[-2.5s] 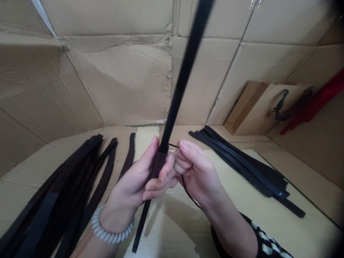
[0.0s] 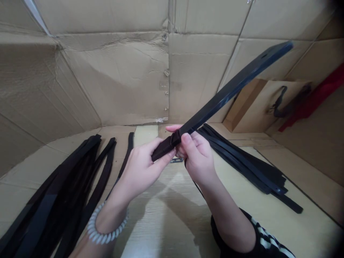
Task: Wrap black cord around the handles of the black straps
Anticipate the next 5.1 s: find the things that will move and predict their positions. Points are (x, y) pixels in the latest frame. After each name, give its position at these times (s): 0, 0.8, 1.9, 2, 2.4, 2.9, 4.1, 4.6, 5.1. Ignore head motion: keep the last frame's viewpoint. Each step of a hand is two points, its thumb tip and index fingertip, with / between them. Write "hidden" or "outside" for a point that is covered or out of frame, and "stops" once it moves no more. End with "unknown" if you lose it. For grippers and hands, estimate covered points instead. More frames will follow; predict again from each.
long black strap with a hole at the end: (168, 145) (161, 143) (160, 147) (162, 147) (162, 142) (166, 152) (164, 149) (160, 142) (157, 150)
thin black cord: (185, 163) (172, 138) (185, 165) (187, 165) (186, 163) (186, 164) (187, 165) (172, 134) (181, 166)
left hand: (173, 150)/(172, 149) (154, 143)/(157, 138) (160, 145)/(156, 142) (167, 151)/(162, 148) (163, 148)/(148, 158) (166, 145)/(171, 162) (168, 152)/(166, 150) (156, 143)/(154, 152) (162, 152)/(167, 162)
right hand: (183, 131)/(169, 131) (166, 143)/(165, 132) (175, 139)/(168, 131) (176, 143)/(170, 133) (178, 131)/(171, 135) (174, 138)/(166, 132) (174, 146)/(172, 132) (168, 138)/(164, 133) (169, 145)/(162, 144)

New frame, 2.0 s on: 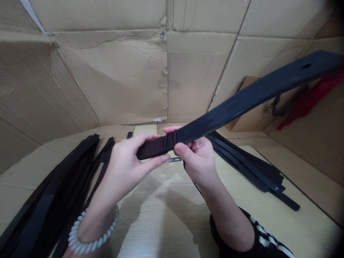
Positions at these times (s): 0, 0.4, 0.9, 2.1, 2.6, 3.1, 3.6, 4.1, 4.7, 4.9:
long black strap with a hole at the end: (159, 146) (160, 141) (163, 151) (161, 148) (158, 141) (154, 149) (156, 143) (156, 142) (148, 145) (149, 147)
thin black cord: (184, 165) (184, 162) (183, 163) (184, 164) (170, 133) (178, 166) (185, 160) (182, 160) (163, 142) (160, 145)
left hand: (165, 151)/(160, 148) (160, 148)/(145, 157) (163, 144)/(169, 162) (165, 151)/(164, 149) (154, 143)/(151, 151) (159, 152)/(164, 161) (160, 145)/(155, 147) (154, 144)/(146, 146) (144, 141)/(147, 133) (156, 146)/(152, 142)
right hand: (173, 142)/(167, 132) (175, 130)/(168, 135) (171, 138)/(164, 132) (171, 145)/(169, 131) (165, 137)/(162, 132) (166, 144)/(159, 143) (174, 134)/(167, 127) (170, 135)/(166, 126) (164, 145)/(159, 130) (161, 148)/(155, 138)

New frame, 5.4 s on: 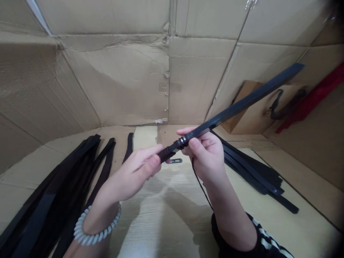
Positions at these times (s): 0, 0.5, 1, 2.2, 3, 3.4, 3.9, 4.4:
long black strap with a hole at the end: (169, 151) (170, 147) (168, 148) (161, 141) (165, 147) (165, 148) (162, 149) (167, 153)
thin black cord: (193, 163) (200, 161) (199, 164) (180, 133) (195, 146) (195, 147) (190, 151) (190, 171)
left hand: (165, 153)/(168, 168) (176, 155)/(164, 155) (175, 153)/(166, 154) (166, 146)/(163, 146) (174, 150)/(165, 162) (161, 142)/(159, 159) (169, 154)/(169, 132) (177, 159)/(179, 142)
right hand: (186, 140)/(180, 133) (188, 134)/(179, 132) (182, 139)/(186, 148) (181, 135)/(178, 136) (177, 140)/(174, 143) (179, 142)/(175, 147) (170, 145)/(164, 148) (170, 150)/(169, 152)

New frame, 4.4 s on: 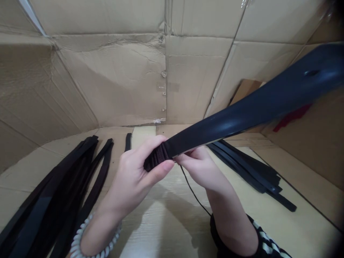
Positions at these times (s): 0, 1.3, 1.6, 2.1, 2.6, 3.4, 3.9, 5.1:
long black strap with a hole at the end: (160, 154) (145, 163) (134, 161) (131, 157) (131, 156) (119, 160) (120, 167) (161, 147)
thin black cord: (184, 172) (165, 143) (150, 141) (147, 138) (146, 142) (142, 148) (153, 157) (197, 180)
left hand: (170, 160)/(173, 142) (129, 129)/(176, 171) (120, 128)/(151, 167) (126, 128)/(149, 151) (129, 133)/(140, 159) (100, 126)/(144, 138) (118, 138)/(152, 145) (167, 151)/(158, 145)
right hand: (164, 150)/(163, 153) (167, 139)/(183, 155) (154, 136)/(165, 161) (147, 138)/(141, 134) (148, 141)/(143, 142) (145, 148)/(147, 161) (164, 152)/(162, 168) (167, 131)/(168, 143)

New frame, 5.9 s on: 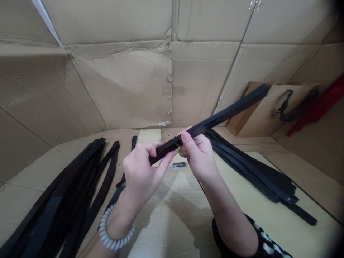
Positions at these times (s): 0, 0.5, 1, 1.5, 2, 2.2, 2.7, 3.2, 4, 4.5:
long black strap with a hole at the end: (166, 149) (169, 152) (160, 147) (159, 147) (160, 149) (159, 149) (160, 149) (161, 148) (161, 150) (164, 141)
thin black cord: (200, 184) (200, 187) (171, 140) (189, 166) (193, 169) (191, 167) (203, 188) (206, 187) (210, 182) (175, 137)
left hand: (173, 153)/(154, 154) (180, 155)/(169, 158) (167, 150)/(160, 148) (163, 149)/(155, 150) (170, 153)/(167, 143) (165, 151)/(155, 154) (168, 156)/(163, 150) (162, 150)/(163, 139) (166, 155)/(163, 147) (161, 146)/(158, 142)
right hand: (180, 131)/(177, 144) (174, 134)/(173, 139) (164, 145)/(172, 133) (170, 140)/(170, 132) (170, 143)/(170, 132) (171, 139)/(165, 136) (171, 141)/(164, 136) (173, 140)/(170, 136) (177, 145)/(172, 135) (176, 129)/(175, 137)

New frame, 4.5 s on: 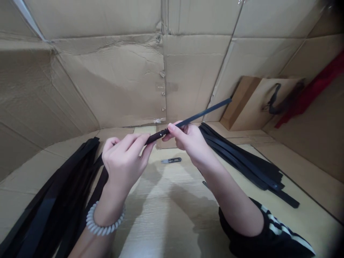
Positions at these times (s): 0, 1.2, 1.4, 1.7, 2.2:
long black strap with a hole at the end: (155, 137) (144, 138) (144, 143) (149, 146) (138, 138)
thin black cord: (166, 132) (190, 178) (191, 181) (192, 180) (174, 158)
left hand: (152, 142)/(149, 138) (146, 137)/(139, 143) (145, 140)/(138, 142) (158, 153)/(151, 147) (145, 141)/(140, 145)
right hand: (166, 124)/(165, 132) (153, 117)/(158, 131) (154, 133)/(157, 133) (160, 132)/(160, 130) (160, 132)/(151, 121)

